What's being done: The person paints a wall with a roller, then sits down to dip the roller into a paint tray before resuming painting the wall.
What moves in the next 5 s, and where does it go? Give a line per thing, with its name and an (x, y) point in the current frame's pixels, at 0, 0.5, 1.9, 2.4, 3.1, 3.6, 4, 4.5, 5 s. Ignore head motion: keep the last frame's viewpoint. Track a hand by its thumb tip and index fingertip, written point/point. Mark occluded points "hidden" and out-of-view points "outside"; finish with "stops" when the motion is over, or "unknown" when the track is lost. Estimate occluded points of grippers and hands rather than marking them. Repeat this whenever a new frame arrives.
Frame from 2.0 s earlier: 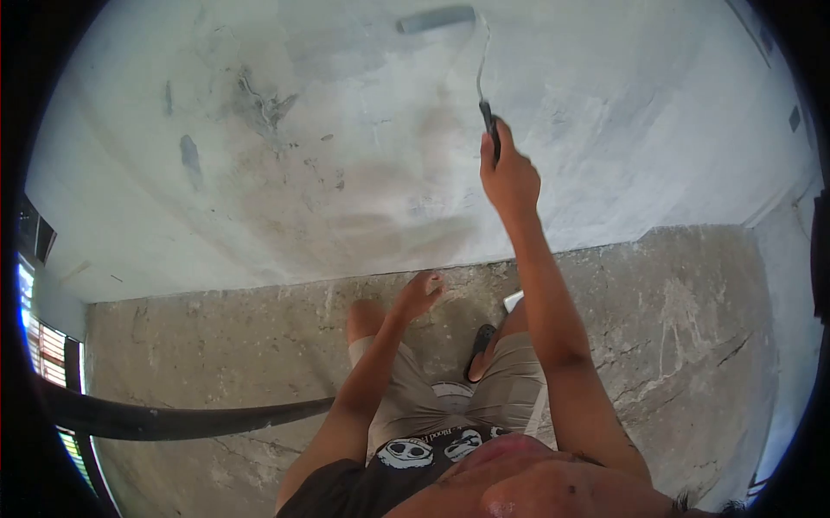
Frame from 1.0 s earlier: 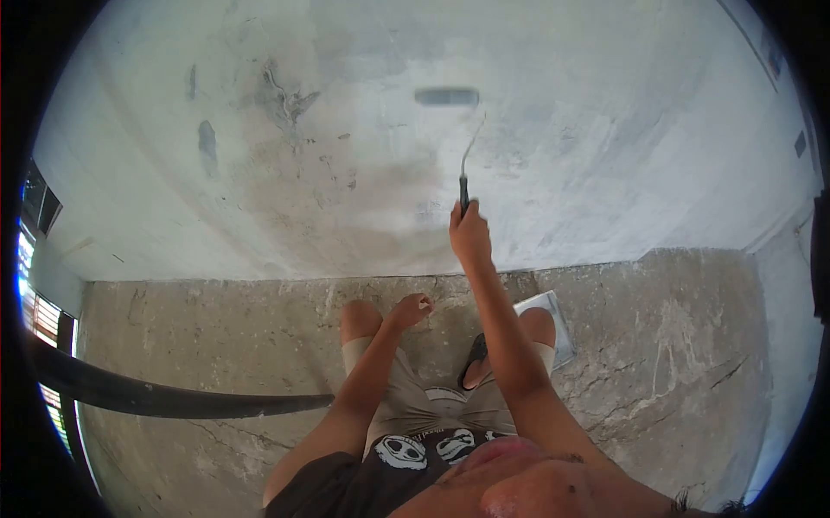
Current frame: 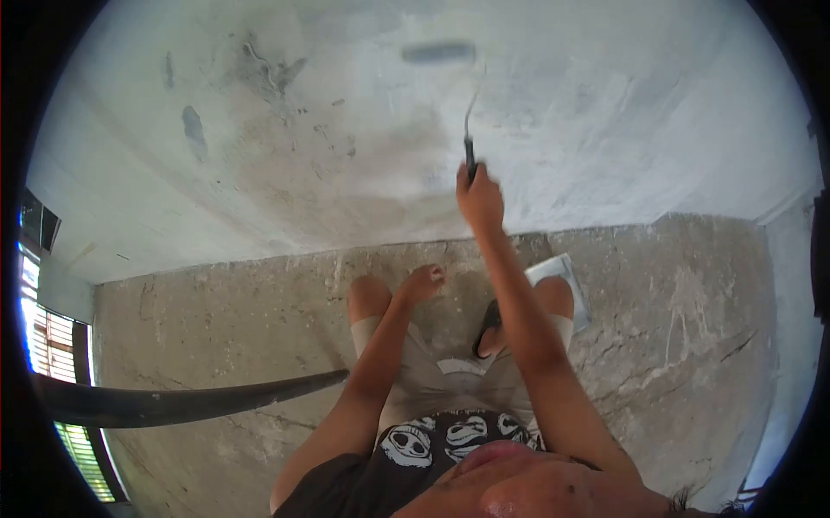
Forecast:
small paint roller with black handle: (467, 124) (520, 121) (526, 140) (494, 208) (495, 200) (491, 200) (489, 159) (469, 210) (487, 175)
right hand: (460, 169)/(473, 174) (519, 154)/(529, 170) (518, 166)/(512, 194) (489, 227)/(491, 251) (491, 222)/(491, 237) (490, 221)/(490, 233) (491, 188)/(491, 204) (469, 232)/(466, 247) (483, 199)/(482, 209)

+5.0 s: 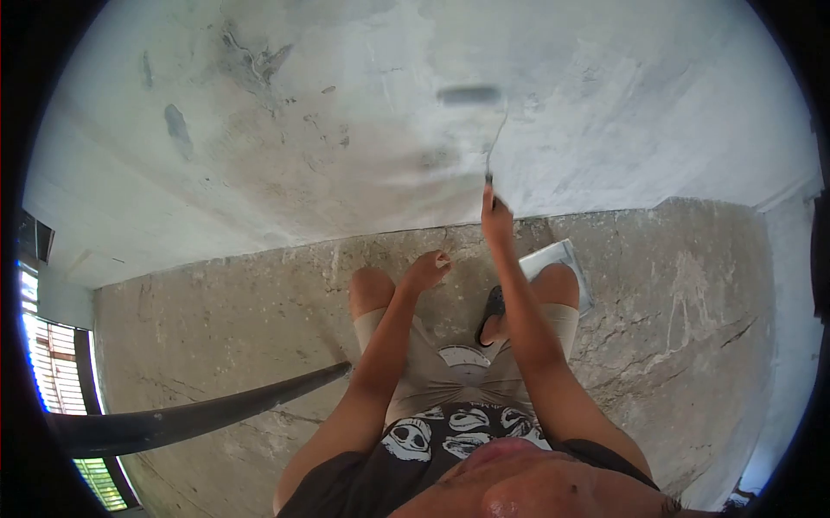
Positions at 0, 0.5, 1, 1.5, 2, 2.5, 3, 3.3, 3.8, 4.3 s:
small paint roller with black handle: (489, 162) (477, 129) (473, 184) (460, 159) (458, 133) (468, 211) (537, 146) (514, 202) (530, 168) (524, 186)
right hand: (486, 187)/(485, 197) (480, 160)/(477, 188) (472, 209)/(474, 231) (458, 185)/(459, 201) (458, 161)/(459, 183) (469, 231)/(464, 253) (531, 168)/(519, 195) (513, 221)/(512, 240) (525, 186)/(518, 212) (523, 205)/(517, 233)

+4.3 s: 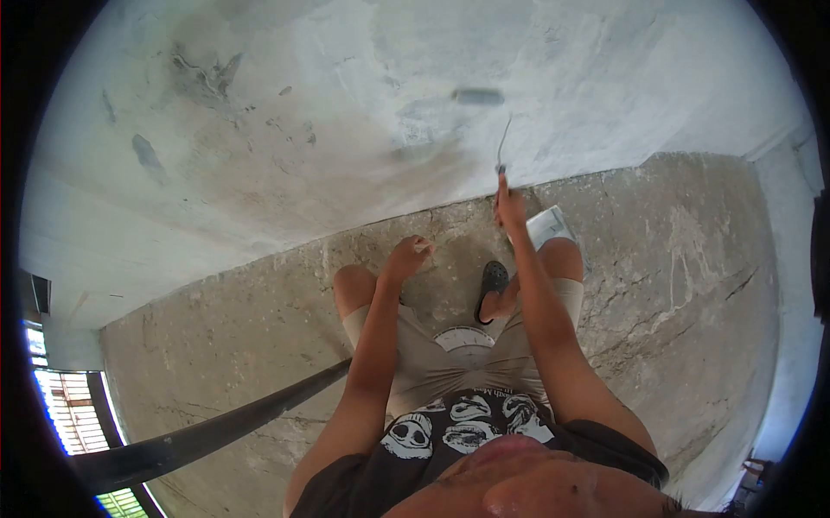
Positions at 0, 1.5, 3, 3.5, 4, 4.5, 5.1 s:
small paint roller with black handle: (499, 157) (564, 115) (581, 102) (560, 108) (599, 79) (592, 113) (595, 115)
right hand: (501, 177)/(499, 205) (568, 135)/(565, 167) (585, 120)/(586, 156) (562, 127)/(555, 164) (597, 88)/(577, 110) (595, 131)/(591, 161) (597, 132)/(591, 164)

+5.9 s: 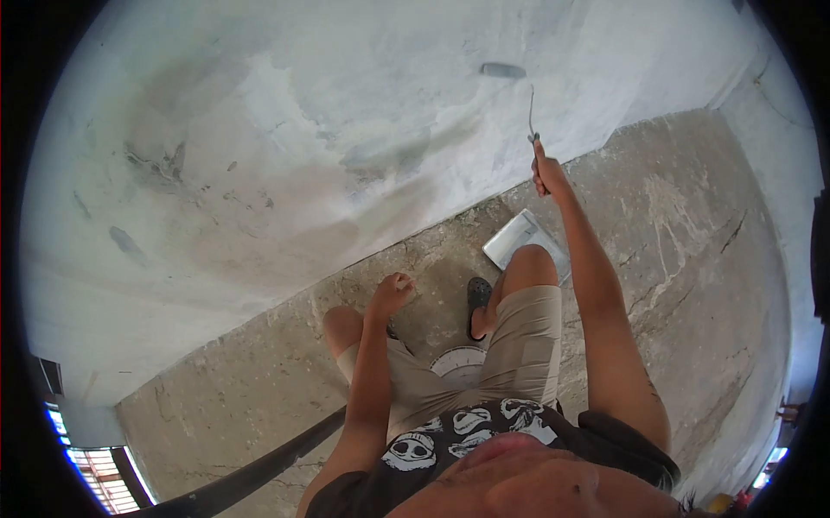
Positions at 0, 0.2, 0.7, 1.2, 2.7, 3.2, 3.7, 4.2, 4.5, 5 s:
small paint roller with black handle: (530, 126) (550, 88) (541, 91) (538, 106) (466, 186) (472, 154) (468, 160) (457, 178) (436, 210) (432, 206)
left hand: (413, 284)/(406, 279) (413, 283)/(405, 278) (413, 284)/(406, 279) (414, 283)/(407, 277) (415, 288)/(407, 281) (412, 291)/(404, 285) (412, 289)/(404, 285) (415, 288)/(407, 284) (413, 290)/(406, 287) (532, 227)/(549, 197)
right hand: (536, 143)/(538, 175) (557, 105)/(553, 139) (547, 104)/(540, 137) (545, 120)/(544, 154) (474, 197)/(472, 228) (474, 168)/(459, 196) (468, 174)/(456, 201) (456, 191)/(447, 219) (438, 220)/(435, 249) (439, 205)/(430, 233)

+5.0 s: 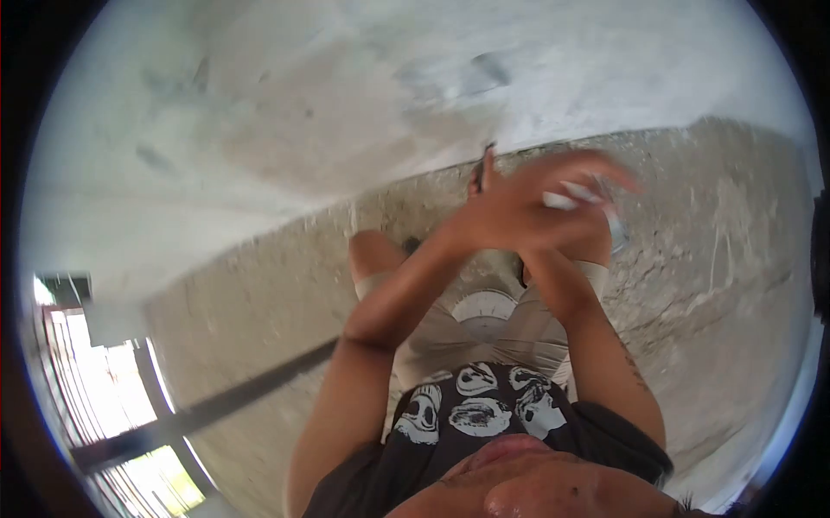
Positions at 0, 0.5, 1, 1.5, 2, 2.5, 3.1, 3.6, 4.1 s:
small paint roller with black handle: (492, 140) (525, 120) (528, 124) (550, 109) (574, 98) (602, 86) (582, 100) (593, 109) (516, 132)
left hand: (602, 215)/(633, 186) (653, 296)/(676, 256) (647, 300)/(670, 254) (444, 241)/(444, 229) (456, 246)/(452, 237) stops
right hand: (500, 141)/(484, 169) (532, 127)/(505, 150) (528, 132)/(509, 159) (550, 123)/(526, 144) (577, 109)/(550, 127) (603, 95)/(576, 109) (580, 112)/(559, 135) (594, 115)/(569, 125) (518, 142)/(495, 171)

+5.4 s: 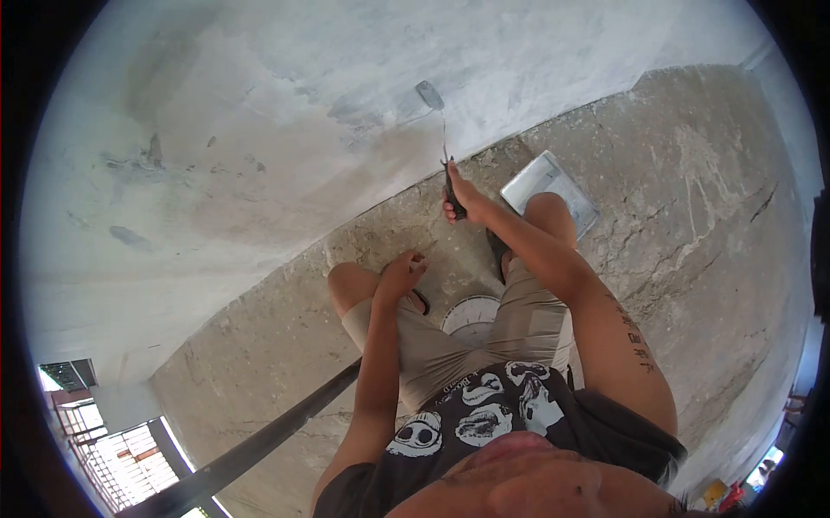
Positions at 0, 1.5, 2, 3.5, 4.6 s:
small paint roller with black handle: (445, 153) (441, 158) (455, 139) (437, 163) (436, 165)
right hand: (452, 162)/(446, 198) (449, 167)/(448, 202) (466, 147)/(453, 180) (439, 182)/(449, 207) (439, 182)/(448, 188)

